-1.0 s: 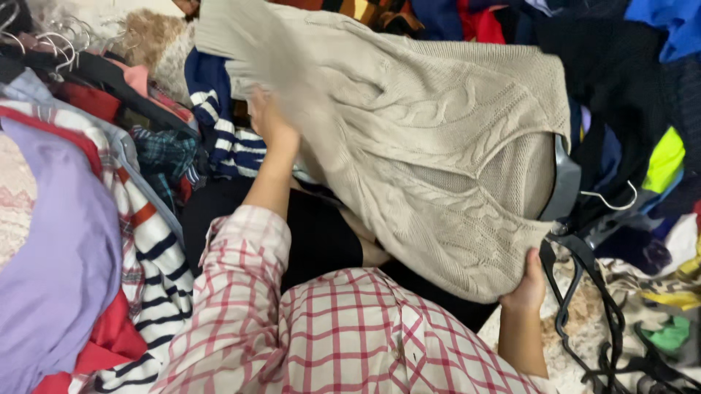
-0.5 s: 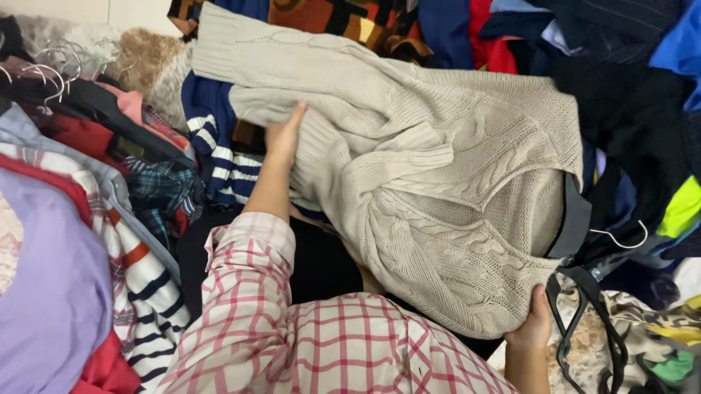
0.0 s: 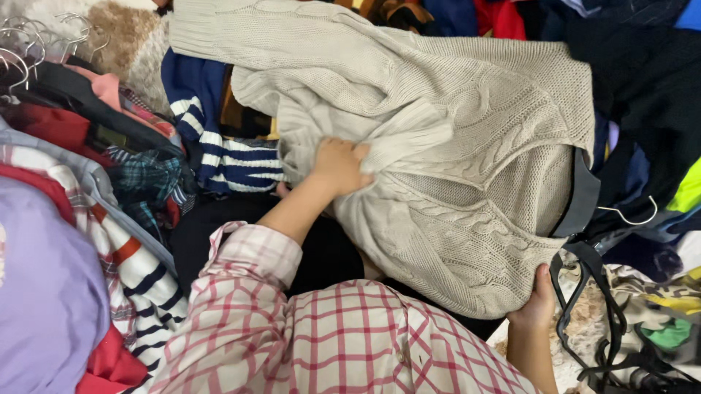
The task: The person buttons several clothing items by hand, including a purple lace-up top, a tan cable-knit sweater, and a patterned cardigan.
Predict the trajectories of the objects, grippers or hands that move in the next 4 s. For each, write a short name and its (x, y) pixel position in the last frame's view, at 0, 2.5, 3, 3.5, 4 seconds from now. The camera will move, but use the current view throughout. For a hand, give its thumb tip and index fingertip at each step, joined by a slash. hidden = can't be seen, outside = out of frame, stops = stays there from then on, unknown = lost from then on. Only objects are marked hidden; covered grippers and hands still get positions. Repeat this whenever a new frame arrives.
tan cable-knit sweater: (427, 164) (42, 111) (90, 209) (59, 223) (34, 231)
dark gray plastic hanger: (584, 197) hidden outside outside outside
left hand: (371, 175)/(362, 148) outside outside outside (59, 212)/(18, 203)
right hand: (544, 267)/(533, 248) (225, 319)/(191, 245) outside (24, 169)/outside (345, 161)/(353, 154)

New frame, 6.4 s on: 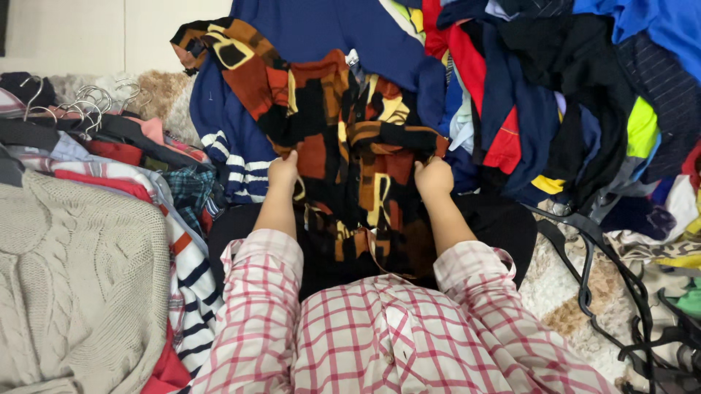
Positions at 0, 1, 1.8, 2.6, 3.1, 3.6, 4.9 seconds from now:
left hand: (294, 151)/(288, 161) (301, 183)/(288, 175) (356, 185)/(356, 181) (359, 184)/(358, 186) (353, 169)/(356, 169) (362, 188)/(362, 185) (312, 165)/(311, 168)
right hand: (417, 164)/(430, 166) (437, 182)/(448, 175) (367, 182)/(369, 178) (366, 188)/(368, 185) (367, 197)/(371, 193) (370, 192)/(370, 191) (365, 198)/(356, 185)

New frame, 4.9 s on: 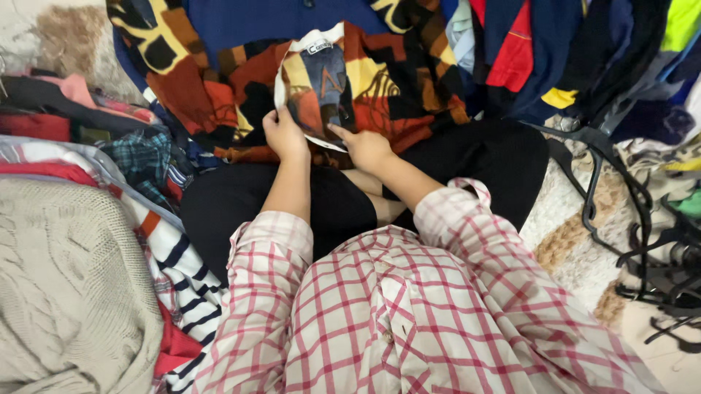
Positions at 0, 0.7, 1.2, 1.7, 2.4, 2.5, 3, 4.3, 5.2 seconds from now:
brown and black patterned cardigan: (323, 96) (328, 87) (335, 90) (330, 90) (315, 91) (316, 95) (278, 122) (329, 108) (326, 85)
black plastic hanger: (560, 153) (560, 153) (573, 152) (588, 153) (633, 154) (556, 133) (363, 100) (321, 106) (301, 11)
left hand: (281, 108)/(280, 111) (293, 114)/(275, 106) (295, 116)/(291, 112) (299, 117)/(294, 119) (278, 119)/(265, 115) (283, 112)/(274, 112) (325, 154)/(328, 148) (237, 157)/(228, 144) (334, 140)/(328, 132)
right hand: (349, 140)/(336, 125) (543, 97)/(543, 97) (589, 161)/(594, 155) (592, 163)/(617, 159) (647, 165)/(648, 159) (570, 150)/(581, 137) (354, 122)/(366, 107) (486, 76)/(463, 66) (369, 147)/(371, 129)

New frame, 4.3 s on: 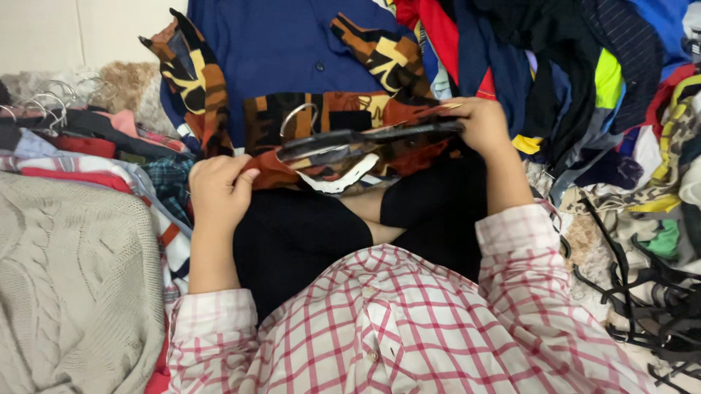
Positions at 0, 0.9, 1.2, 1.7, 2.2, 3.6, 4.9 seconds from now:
black plastic hanger: (326, 140) (312, 74) stops
left hand: (257, 170)/(252, 159) (334, 172)/(330, 166) (340, 170)/(335, 169) (344, 181)/(332, 178) (338, 170)/(321, 171) (335, 172)/(329, 171) (340, 173)/(337, 170)
right hand: (457, 120)/(439, 112) (365, 180)/(366, 165) (351, 182)/(355, 181) (339, 172)/(331, 162) (345, 171)/(336, 163) (338, 168)/(338, 165) (345, 170)/(348, 161)

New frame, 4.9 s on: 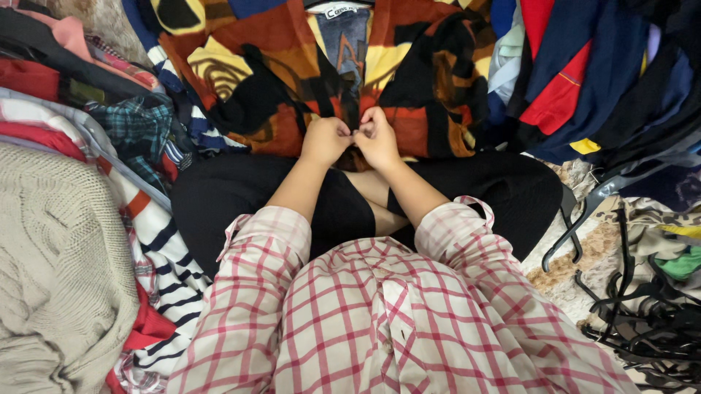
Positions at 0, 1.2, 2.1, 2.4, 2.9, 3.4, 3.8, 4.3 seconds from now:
left hand: (350, 138)/(348, 133) (348, 128)/(344, 129) (349, 114)/(339, 112) (352, 123)/(341, 114) (342, 117)/(340, 112) (348, 117)/(349, 108) (349, 114)/(353, 113) (347, 119)/(346, 120)
right hand: (357, 132)/(363, 121) (357, 136)/(358, 118) (363, 110)/(365, 112) (368, 116)/(378, 109) (353, 121)/(360, 126) (360, 112)/(364, 116) (359, 117)/(362, 119) (358, 119)/(357, 128)

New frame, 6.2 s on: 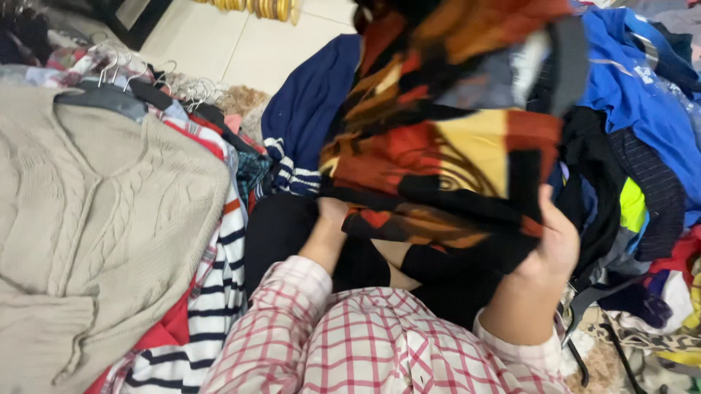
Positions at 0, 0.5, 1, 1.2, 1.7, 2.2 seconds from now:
brown and black patterned cardigan: (444, 142) (312, 92) (55, 226) (121, 233) (103, 266) (103, 266)
black plastic hanger: (567, 60) outside (59, 43) (121, 106) (128, 112) (128, 112)
left hand: (360, 180)/(367, 177) (86, 129)/(52, 122) outside (93, 325)/(98, 305) (346, 185)/(346, 180) (332, 190)/(324, 166)
right hand: (536, 185)/(512, 171) (380, 175)/(358, 121) (154, 138)/(154, 135) (216, 165)/(212, 153) (429, 205)/(433, 205) (431, 202)/(454, 202)

